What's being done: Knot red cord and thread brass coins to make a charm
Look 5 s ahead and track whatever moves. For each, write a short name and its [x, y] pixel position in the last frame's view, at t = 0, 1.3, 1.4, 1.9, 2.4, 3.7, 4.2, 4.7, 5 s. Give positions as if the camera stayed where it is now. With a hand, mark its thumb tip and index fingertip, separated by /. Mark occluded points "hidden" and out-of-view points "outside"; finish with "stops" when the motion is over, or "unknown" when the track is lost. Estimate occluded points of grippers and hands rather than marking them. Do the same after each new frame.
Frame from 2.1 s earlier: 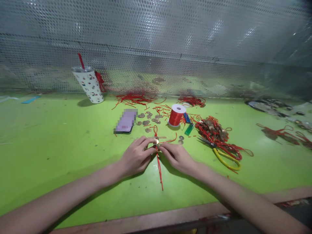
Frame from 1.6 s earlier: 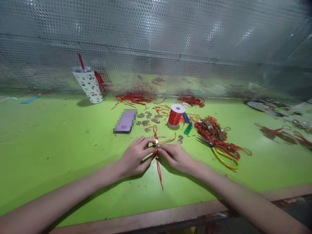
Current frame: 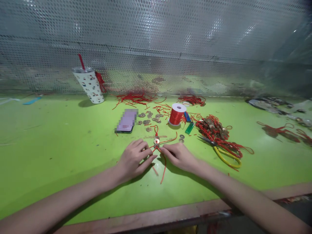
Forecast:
left hand: [155, 155]/[151, 157] [161, 159]/[168, 156] [164, 160]/[168, 157] [157, 153]/[159, 154] [157, 151]/[157, 150] [155, 147]/[155, 148] [155, 146]/[156, 147] [153, 144]/[158, 141] [155, 144]/[158, 143]
right hand: [160, 149]/[164, 158] [161, 143]/[160, 143] [161, 143]/[160, 143] [163, 143]/[160, 143] [159, 149]/[158, 145] [163, 147]/[164, 148] [161, 147]/[161, 147] [162, 149]/[161, 150] [162, 148]/[159, 150]

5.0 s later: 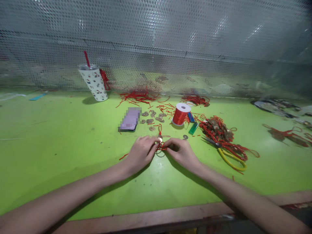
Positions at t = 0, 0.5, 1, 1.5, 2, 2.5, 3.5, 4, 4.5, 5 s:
left hand: [158, 144]/[161, 143] [158, 144]/[159, 147] [163, 150]/[162, 149] [171, 169]/[166, 166] [166, 155]/[165, 141] [168, 159]/[165, 140] [154, 153]/[153, 155] [155, 154]/[153, 155] [153, 146]/[151, 148] [153, 146]/[152, 148]
right hand: [165, 148]/[162, 149] [171, 146]/[165, 146] [166, 142]/[165, 143] [166, 136]/[165, 137] [165, 137]/[165, 138] [169, 133]/[169, 135] [168, 135]/[167, 134] [158, 154]/[158, 157] [153, 159]/[152, 157] [152, 162]/[151, 159]

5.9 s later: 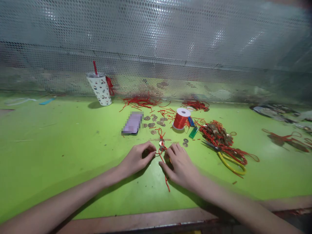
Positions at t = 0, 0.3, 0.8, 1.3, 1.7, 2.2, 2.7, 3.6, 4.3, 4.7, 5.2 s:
left hand: [156, 153]/[156, 154] [158, 154]/[158, 154] [161, 156]/[163, 150] [161, 158]/[161, 154] [163, 155]/[158, 154] [161, 153]/[160, 156] [162, 148]/[161, 151] [159, 137]/[159, 135] [159, 148]/[161, 147] [158, 145]/[161, 151] [163, 146]/[160, 150]
right hand: [161, 161]/[165, 160] [162, 158]/[164, 160] [163, 156]/[161, 154] [163, 156]/[160, 156] [163, 156]/[160, 155] [164, 156]/[161, 156] [164, 155]/[162, 156] [159, 165]/[157, 167] [165, 137]/[164, 137] [168, 138]/[167, 141] [162, 154]/[166, 157]

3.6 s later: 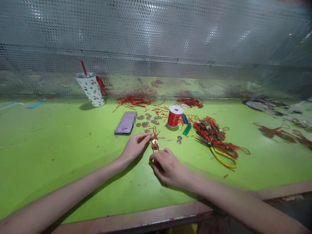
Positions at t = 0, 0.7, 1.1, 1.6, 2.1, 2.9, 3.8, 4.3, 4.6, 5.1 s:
red cord charm with brass coins: [155, 144] [154, 145] [154, 144] [154, 145] [154, 143] [155, 137] [158, 137] stops
left hand: [153, 136]/[154, 134] [152, 147]/[155, 146] [152, 144]/[155, 150] [156, 145]/[154, 149] [157, 137]/[154, 141] [156, 132]/[152, 137] [158, 144]/[162, 143] [155, 138]/[159, 138] [149, 138]/[158, 135] [161, 153]/[162, 152]
right hand: [153, 164]/[152, 166] [160, 136]/[159, 135] [162, 137]/[161, 139] [156, 153]/[161, 156] [162, 157]/[160, 160] [161, 142]/[163, 150] [159, 144]/[162, 146] stops

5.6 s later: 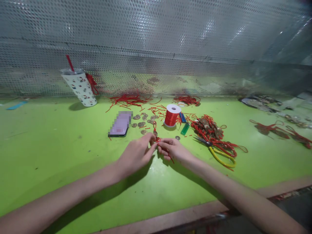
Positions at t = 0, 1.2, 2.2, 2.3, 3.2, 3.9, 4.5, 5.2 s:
right hand: [155, 142]/[157, 147] [155, 145]/[156, 151] [159, 141]/[158, 144] [158, 142]/[157, 145] [163, 142]/[163, 142] [159, 143]/[161, 151] [153, 147]/[155, 156] [155, 145]/[156, 155]

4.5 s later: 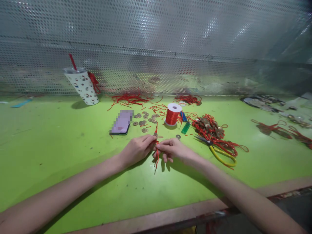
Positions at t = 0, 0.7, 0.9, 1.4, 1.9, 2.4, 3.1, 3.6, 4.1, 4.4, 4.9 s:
left hand: [155, 143]/[157, 142] [158, 139]/[158, 145] [160, 141]/[161, 144] [160, 140]/[159, 143] [160, 145]/[157, 147] [153, 139]/[149, 143] [150, 138]/[148, 142] [152, 139]/[149, 143] [159, 149]/[155, 148] [159, 152]/[158, 151] [158, 146]/[156, 147]
right hand: [154, 145]/[156, 154] [155, 144]/[156, 153] [156, 145]/[158, 156] [155, 146]/[154, 154] [160, 138]/[160, 144] [159, 140]/[157, 143] [157, 147]/[153, 144] [159, 147]/[157, 146] [156, 148]/[158, 148] [156, 146]/[157, 146] [157, 142]/[157, 144]

